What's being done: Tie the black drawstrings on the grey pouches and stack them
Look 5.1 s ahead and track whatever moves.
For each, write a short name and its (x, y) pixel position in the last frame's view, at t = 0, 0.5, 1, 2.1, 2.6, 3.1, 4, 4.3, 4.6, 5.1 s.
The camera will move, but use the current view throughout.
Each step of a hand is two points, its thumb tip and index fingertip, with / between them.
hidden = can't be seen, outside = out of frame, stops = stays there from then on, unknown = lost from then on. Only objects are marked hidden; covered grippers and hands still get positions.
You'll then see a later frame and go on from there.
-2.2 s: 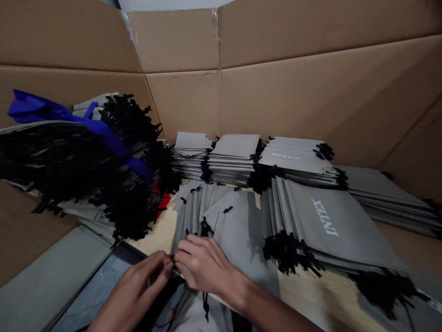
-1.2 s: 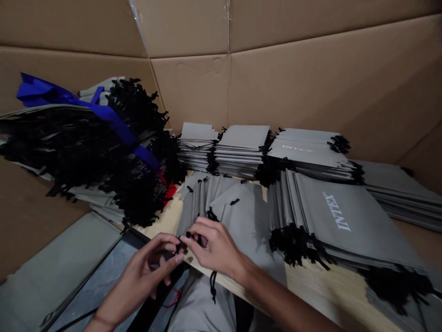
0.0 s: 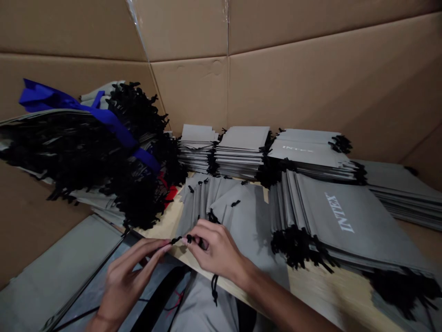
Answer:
left hand: (164, 252)/(169, 247) (165, 252)/(172, 247) (177, 252)/(180, 245) (179, 248)/(180, 248) unknown
right hand: (187, 240)/(185, 245) (185, 243)/(182, 246) (187, 243)/(180, 244) (186, 256)/(182, 254) (188, 256)/(183, 253) (190, 259)/(184, 256) (191, 260)/(186, 259) (191, 260)/(186, 260) (190, 263)/(185, 262) (194, 246)/(189, 244)

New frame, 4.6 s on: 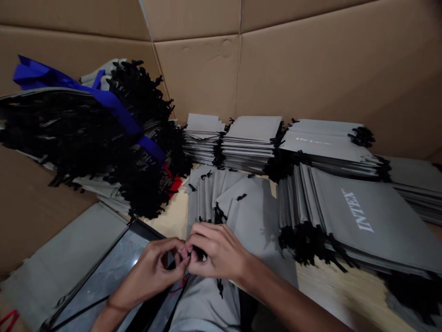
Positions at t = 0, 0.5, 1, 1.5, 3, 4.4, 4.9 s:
left hand: (184, 255)/(186, 261) (187, 252)/(189, 244) (185, 255)/(196, 246) (180, 249)/(190, 249) (195, 251)/(191, 248) (190, 249)/(189, 246) (188, 255)/(188, 258)
right hand: (195, 253)/(190, 253) (199, 237)/(194, 235) (200, 248)/(193, 252) (194, 250)/(189, 249) (202, 251)/(194, 250) (200, 249)/(193, 249) (197, 254)/(189, 253)

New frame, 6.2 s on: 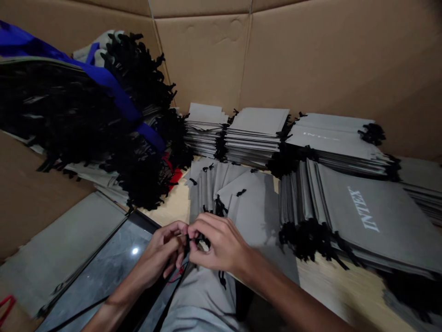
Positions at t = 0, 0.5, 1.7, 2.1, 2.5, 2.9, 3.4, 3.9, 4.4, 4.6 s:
left hand: (189, 233)/(187, 239) (184, 239)/(187, 237) (181, 243)/(187, 235) (179, 245)/(185, 238) (181, 246)/(182, 237) (176, 244)/(177, 246) (173, 242)/(172, 248) (182, 245)/(187, 234) (180, 244)/(185, 244) (178, 245)/(184, 247)
right hand: (196, 243)/(191, 242) (190, 245)/(179, 232) (187, 238)/(190, 240) (186, 239)/(188, 238) (184, 241)/(185, 239) (184, 241)/(186, 239) (185, 240)/(190, 242) (186, 239)/(191, 241) (187, 241)/(189, 244) (187, 242)/(187, 245)

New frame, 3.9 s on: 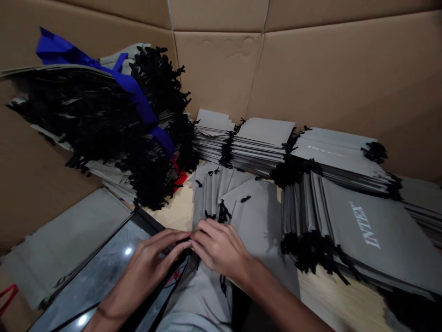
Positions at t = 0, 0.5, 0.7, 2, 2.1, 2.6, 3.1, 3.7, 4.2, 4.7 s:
bunch of grey drawstring pouches: (236, 214) (236, 214) (236, 214) (236, 214) (236, 214) (235, 213) (234, 210) (232, 209) (227, 203) (227, 198)
left hand: (187, 246)/(192, 236) (185, 245)/(189, 245) (184, 245)/(188, 249) (186, 245)/(189, 248) (187, 243)/(189, 244) (183, 220)/(184, 219) (198, 195)/(193, 194) (240, 192)/(237, 185) (233, 186)/(230, 181) (236, 180)/(228, 179)
right hand: (190, 240)/(195, 243) (191, 242)/(193, 246) (191, 244)/(191, 247) (193, 240)/(192, 243) (190, 241)/(192, 242) (235, 228)/(226, 218) (236, 246)/(238, 225) (237, 244)/(238, 223) (231, 220)/(241, 202) (230, 193)/(233, 179)

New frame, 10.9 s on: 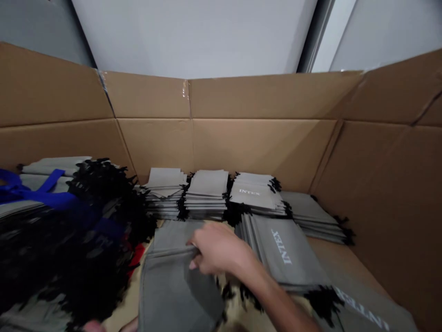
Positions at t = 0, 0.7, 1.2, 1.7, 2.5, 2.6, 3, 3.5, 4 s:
bunch of grey drawstring pouches: (180, 288) (185, 284) (189, 283) (190, 281) (192, 278) (192, 278) (192, 278) (192, 279) (189, 286)

